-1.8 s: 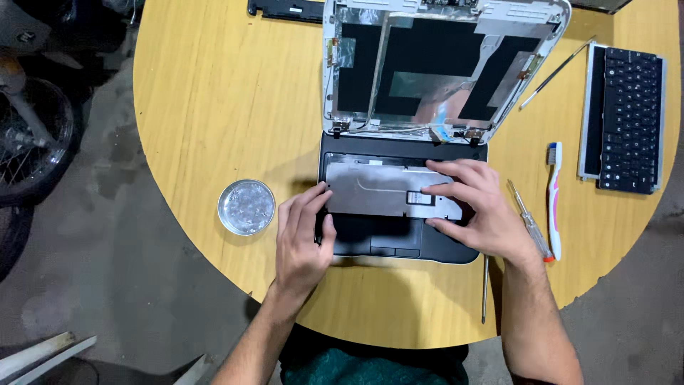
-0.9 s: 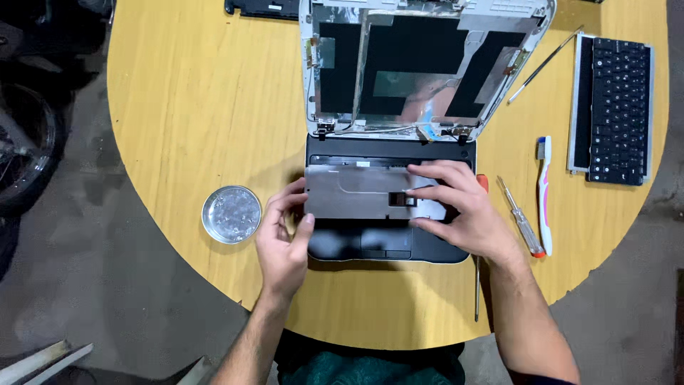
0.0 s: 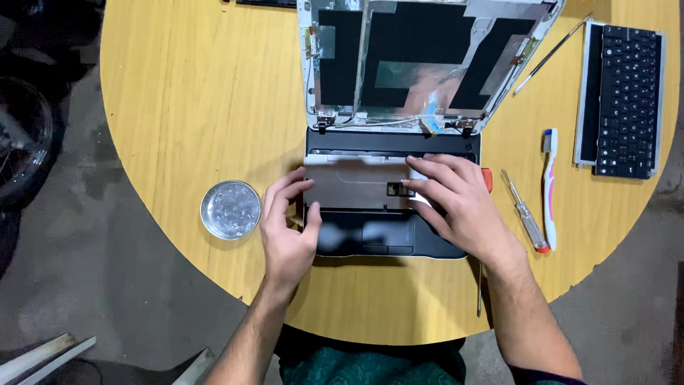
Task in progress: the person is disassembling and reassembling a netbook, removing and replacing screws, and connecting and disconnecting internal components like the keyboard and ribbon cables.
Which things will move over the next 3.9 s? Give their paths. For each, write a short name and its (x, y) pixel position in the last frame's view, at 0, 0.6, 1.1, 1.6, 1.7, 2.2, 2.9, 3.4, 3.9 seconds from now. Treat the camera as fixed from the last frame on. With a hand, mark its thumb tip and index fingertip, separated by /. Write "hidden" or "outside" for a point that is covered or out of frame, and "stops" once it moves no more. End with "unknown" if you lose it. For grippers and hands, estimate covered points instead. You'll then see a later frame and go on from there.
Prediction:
silver metal cover plate: (372, 183) (397, 175) (431, 249) (389, 199) (389, 195) (389, 188) stops
left hand: (316, 206)/(312, 184) (337, 172)/(302, 144) (371, 252)/(380, 222) (335, 186)/(327, 161) (338, 180)/(331, 153) (338, 193)/(317, 158) (354, 210)/(336, 177) (356, 210)/(348, 177) (347, 207)/(344, 156)
right hand: (410, 199)/(405, 185) (446, 188)/(458, 164) (496, 262)/(525, 221) (428, 230)/(453, 171) (433, 224)/(452, 165) (434, 220)/(437, 177) (432, 214)/(438, 177) (435, 209)/(441, 176) (438, 211)/(443, 183)

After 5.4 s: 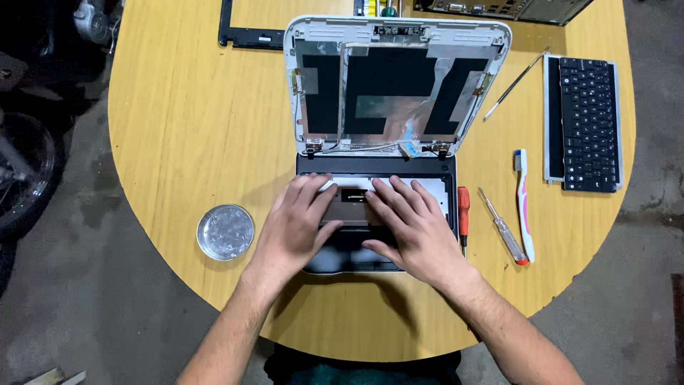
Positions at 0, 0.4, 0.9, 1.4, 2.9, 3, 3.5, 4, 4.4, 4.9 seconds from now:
left hand: (339, 222)/(335, 187) (346, 217)/(342, 188) (353, 221)/(350, 187) (344, 214)/(346, 187) (329, 207)/(338, 183) (329, 209)/(337, 186) (333, 213)/(342, 190) (330, 215)/(341, 189) (259, 343)/(246, 275) (322, 373)/(311, 384)
right hand: (362, 243)/(364, 194) (358, 241)/(363, 192) (358, 238)/(369, 187) (356, 239)/(369, 188) (355, 234)/(369, 185) (353, 234)/(369, 185) (354, 229)/(367, 183) (355, 227)/(368, 184) (339, 235)/(338, 192) (306, 241)/(302, 191)

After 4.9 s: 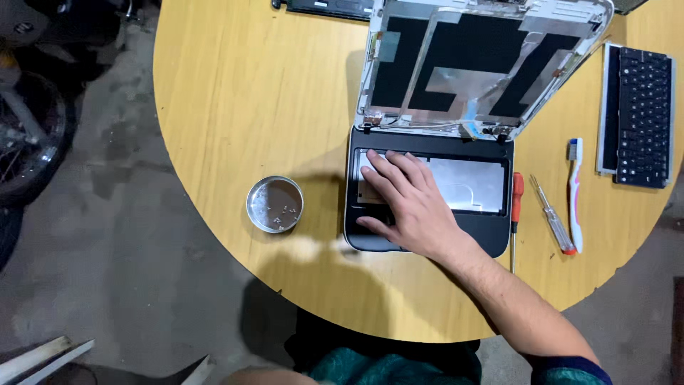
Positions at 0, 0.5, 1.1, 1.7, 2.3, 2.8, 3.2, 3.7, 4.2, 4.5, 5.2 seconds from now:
left hand: (393, 348)/(384, 357) (353, 239)/(351, 208) (355, 239)/(350, 210) (359, 238)/(358, 208) (358, 233)/(360, 204) (401, 292)/(397, 278) unknown
right hand: (360, 219)/(363, 167) (379, 199)/(371, 173) (462, 235)/(463, 218) (425, 261)/(447, 205) (424, 257)/(447, 202) (422, 255)/(448, 203) (423, 256)/(444, 203) (427, 260)/(445, 207) (428, 256)/(444, 206) (427, 257)/(444, 206) (408, 216)/(425, 185)

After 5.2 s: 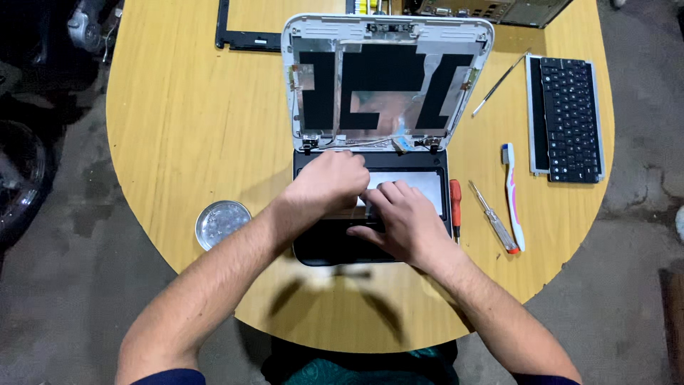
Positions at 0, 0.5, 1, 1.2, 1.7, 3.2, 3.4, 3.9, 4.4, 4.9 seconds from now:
long red-handled screwdriver: (457, 240) (457, 240) (457, 240) (457, 240) (457, 240) (457, 246) (461, 248) (455, 181) (420, 163) (418, 160)
left hand: (354, 192)/(352, 182) (351, 186)/(343, 186) (348, 184)/(349, 178) (344, 189)/(340, 185) (328, 200)/(334, 184) (334, 186)/(346, 188) (331, 184)/(338, 186) (332, 208)/(332, 202) (322, 208)/(331, 196) (323, 208)/(332, 198)
right hand: (353, 228)/(366, 197) (369, 190)/(372, 183) (360, 189)/(365, 186) (358, 190)/(361, 189) (351, 195)/(356, 190) (454, 251)/(464, 252) (456, 254)/(465, 260) (436, 195)/(428, 203) (400, 162)/(395, 167) (398, 163)/(392, 165)

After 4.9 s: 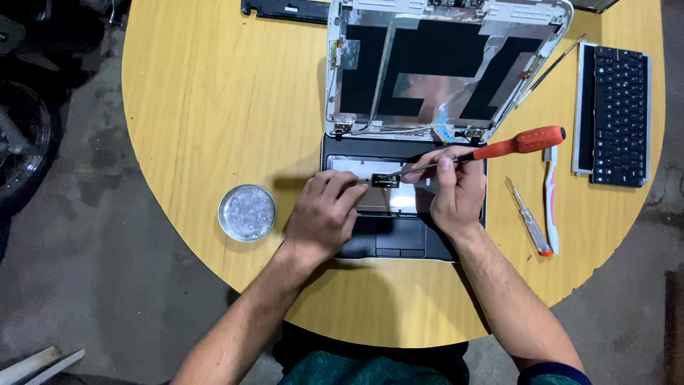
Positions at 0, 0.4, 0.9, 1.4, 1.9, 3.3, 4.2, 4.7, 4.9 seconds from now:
long red-handled screwdriver: (468, 157) (491, 158) (470, 216) (458, 251) (468, 268) (524, 263) (490, 255) stops
clear screwdriver with red cap: (529, 218) (529, 218) (529, 218) (529, 218) (529, 218) (529, 218) (532, 221) (516, 191) (494, 168)
left hand: (354, 201)/(364, 190) (365, 193)/(377, 184) (383, 179)/(382, 181) (380, 178)/(385, 181) (381, 175)/(383, 177) (393, 176)/(380, 173) (371, 180)/(373, 179) (376, 182)/(377, 183) (377, 183)/(377, 175)
right hand: (447, 159)/(438, 161) (469, 160)/(455, 160) (456, 204)/(450, 204) (437, 235)/(439, 230) (451, 256)/(450, 248) (525, 258)/(516, 242) (529, 233)/(547, 230) (522, 197)/(537, 188) (495, 176)/(510, 163)

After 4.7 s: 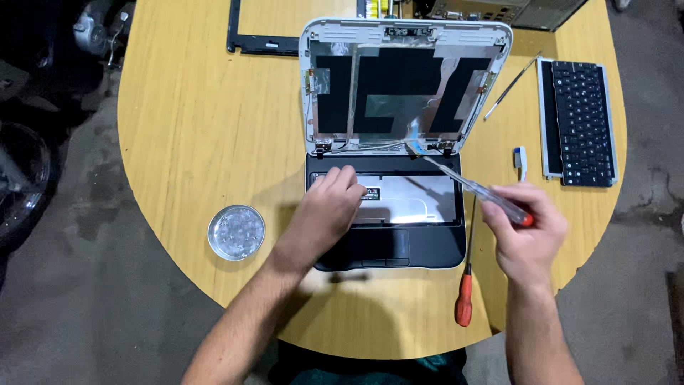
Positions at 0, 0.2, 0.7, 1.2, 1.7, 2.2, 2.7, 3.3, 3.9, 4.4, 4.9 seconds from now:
clear screwdriver with red cap: (481, 192) (459, 172) (438, 173) (433, 175) (432, 176) (439, 174) (519, 148) (483, 153) (471, 159) stops
pink and white toothbrush: (522, 182) (522, 182) (522, 182) (522, 182) (522, 182) (522, 182) (522, 182) (522, 182) (522, 182) (522, 200) (519, 203)
left hand: (353, 193)/(354, 194) (357, 195)/(357, 188) (351, 194)/(355, 184) (350, 200)/(353, 182) (353, 195)/(354, 186) (350, 191)/(347, 193) (357, 198)/(358, 196) (347, 200)/(363, 200) (348, 205)/(364, 199) (353, 202)/(360, 197) (341, 200)/(348, 196)
right hand: (487, 198)/(500, 188) (462, 180)/(474, 167) (443, 178)/(451, 165) (440, 179)/(447, 168) (443, 179)/(449, 169) (443, 179)/(448, 169) (526, 160)/(536, 158) (487, 166)/(490, 155) (483, 168)/(482, 157) (546, 231)/(549, 227) (533, 227)/(532, 231)

